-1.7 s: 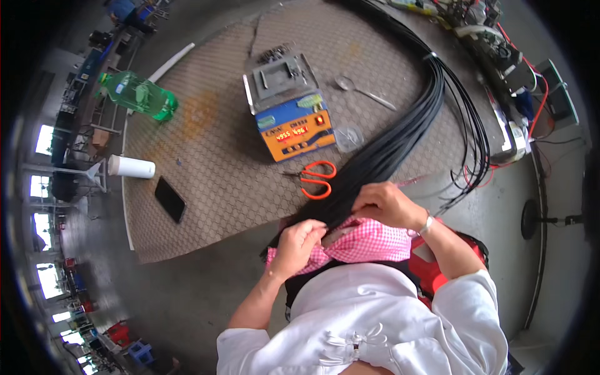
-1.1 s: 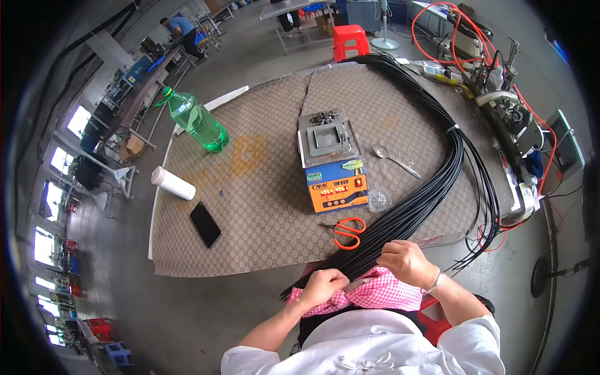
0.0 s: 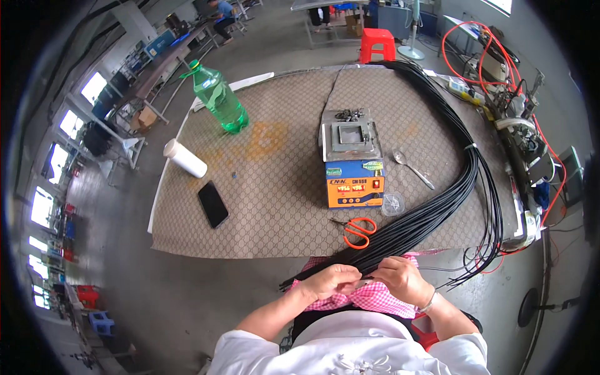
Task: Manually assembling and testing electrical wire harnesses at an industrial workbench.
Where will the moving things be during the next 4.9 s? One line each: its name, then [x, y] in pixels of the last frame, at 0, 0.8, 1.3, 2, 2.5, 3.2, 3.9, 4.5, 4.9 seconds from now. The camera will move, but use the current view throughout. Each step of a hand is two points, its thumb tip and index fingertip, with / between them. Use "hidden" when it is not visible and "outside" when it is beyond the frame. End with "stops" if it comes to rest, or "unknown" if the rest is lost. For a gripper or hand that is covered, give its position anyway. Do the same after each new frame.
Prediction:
black cable: [367, 277] [378, 258] [383, 246] [384, 247] [384, 240] [381, 245] [380, 246] stops
left hand: [358, 274]/[353, 283] [369, 251]/[372, 249] [370, 242]/[374, 241] [373, 243]/[378, 241] [377, 240]/[380, 237] [371, 239]/[373, 237] [374, 240]/[377, 237] [364, 231]/[370, 238] [364, 233]/[368, 241]
right hand: [381, 278]/[379, 275] [387, 260]/[385, 263] [391, 254]/[389, 256] [393, 249]/[388, 255] [390, 248]/[390, 250] [383, 252]/[386, 254] [383, 250]/[382, 252] stops

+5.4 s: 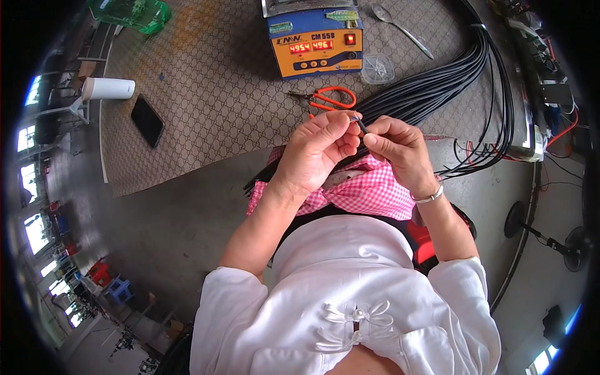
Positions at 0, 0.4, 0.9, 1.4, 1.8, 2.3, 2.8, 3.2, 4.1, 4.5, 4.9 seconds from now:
black cable: [363, 128] [362, 126] [360, 129] [360, 125] [362, 124] [365, 119] [399, 73] [396, 72] [393, 67] [375, 1] [431, 72]
left hand: [337, 115]/[353, 117] [336, 114]/[352, 115] [335, 114]/[351, 115] [335, 115]/[349, 115] [336, 115]/[350, 115] [335, 109]/[353, 111] [335, 122]/[347, 120] [336, 126]/[347, 123] [336, 128]/[347, 126] [335, 128]/[345, 128] [333, 130]/[343, 131]
right hand: [370, 135]/[368, 137] [369, 135]/[368, 137] [368, 137]/[367, 139] [368, 134]/[369, 133] [368, 134]/[369, 133] [373, 129]/[376, 128] [408, 77]/[410, 74] [410, 74]/[409, 74] [400, 61]/[397, 62] [391, 5]/outside outside

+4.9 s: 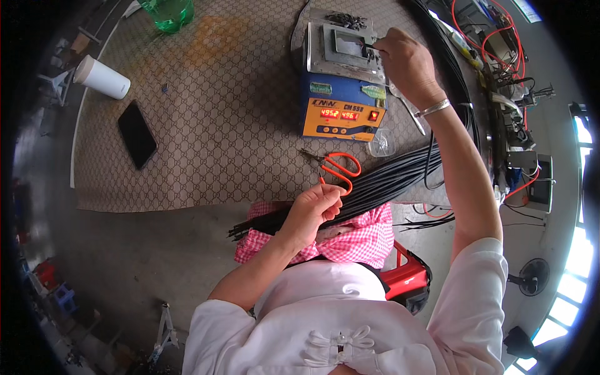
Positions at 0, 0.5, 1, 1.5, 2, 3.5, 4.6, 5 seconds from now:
black cable: [429, 155] [426, 153] [428, 152] [429, 152] [445, 161] [455, 164] [406, 155] [360, 116]
left hand: [336, 192]/[344, 194] [336, 191]/[344, 194] [336, 192]/[345, 194] [336, 191]/[344, 194] [337, 192]/[345, 195] [336, 192]/[345, 195] [333, 132]/[344, 131] [320, 108]/[338, 116]
right hand: [386, 48]/[379, 45] [379, 50]/[370, 48] [379, 48]/[370, 46] [381, 47]/[369, 44] [373, 37]/[366, 36] [378, 38]/[377, 39] [384, 108]/[380, 96] [370, 121]/[369, 112]

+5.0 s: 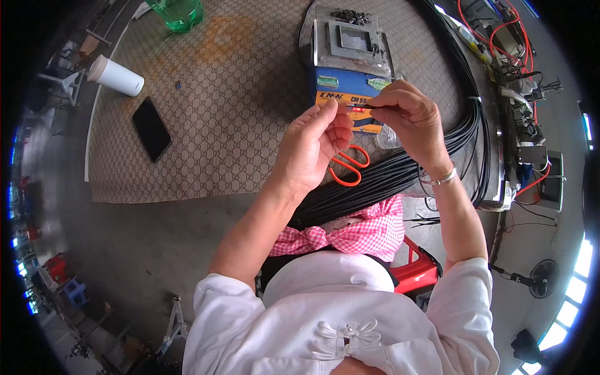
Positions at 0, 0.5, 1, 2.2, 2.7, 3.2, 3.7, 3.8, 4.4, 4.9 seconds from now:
black cable: [366, 107] [362, 110] [366, 128] [411, 176] [411, 179] [404, 178] [468, 233] hidden hidden hidden
black cable: hidden hidden hidden hidden hidden hidden hidden hidden [442, 164] [392, 201]
left hand: [327, 99]/[344, 107] [325, 105]/[347, 112] [336, 117]/[354, 128] [403, 161]/[409, 168] [406, 160]/[409, 172] [402, 157]/[405, 168] [381, 177]/[387, 183] [378, 180]/[383, 185] [398, 209]/[407, 188] [366, 214]/[365, 208]
right hand: [376, 112]/[375, 104] [372, 117]/[370, 108] [373, 140]/[372, 129] [410, 184]/[412, 175] [410, 188]/[411, 179] [405, 187]/[406, 177] [427, 225]/[428, 221] [436, 216]/[438, 213] [451, 167]/[454, 160] [408, 207]/[409, 191]

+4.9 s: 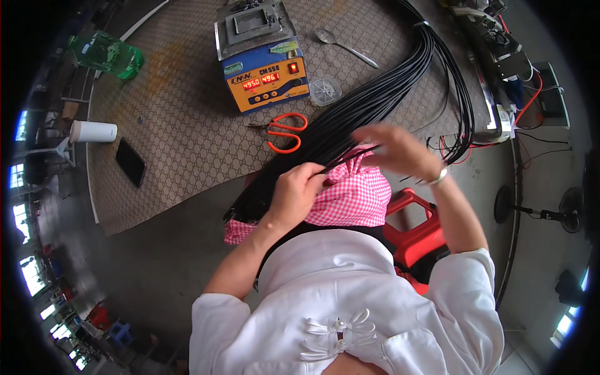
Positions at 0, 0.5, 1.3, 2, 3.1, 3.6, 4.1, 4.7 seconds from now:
black cable: [349, 157] [333, 169] [324, 156] [324, 152] [328, 146] [330, 138] stops
left hand: [322, 177]/[321, 172] [288, 190]/[289, 187] [299, 133]/[300, 145] [313, 147]/[317, 141] [317, 141]/[318, 137] [319, 133]/[323, 129] stops
right hand: [371, 158]/[366, 140] [383, 153]/[383, 151] [337, 156]/[339, 153] [333, 150]/[331, 161] [335, 151]/[339, 153] [336, 142]/[336, 146] [344, 140]/[335, 145] [344, 137]/[333, 145]

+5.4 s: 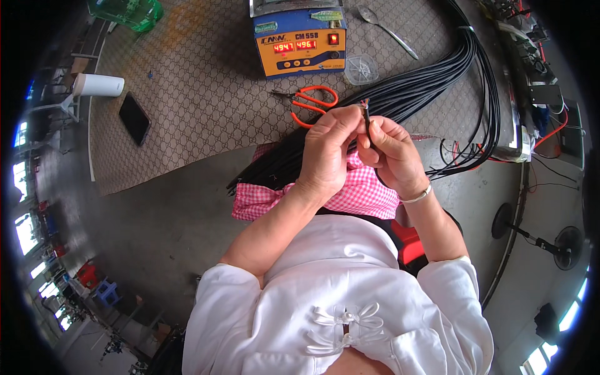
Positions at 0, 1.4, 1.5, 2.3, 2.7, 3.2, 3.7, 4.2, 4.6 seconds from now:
black cable: [367, 124] [365, 129] [365, 129] [366, 129] [418, 146] [429, 144] [439, 142] [378, 69] [378, 59]
left hand: [348, 108]/[358, 111] [344, 107]/[350, 111] [344, 108]/[350, 112] [339, 102]/[355, 113] [331, 119]/[342, 123] [335, 132]/[344, 135] [333, 136]/[342, 138] stops
right hand: [376, 121]/[365, 129] [378, 126]/[368, 140] [378, 126]/[368, 140] [379, 126]/[368, 139] [392, 86]/[391, 89] [384, 70]/[387, 69] [389, 70]/[392, 71] [389, 66]/[388, 67] [391, 55]/[389, 56]

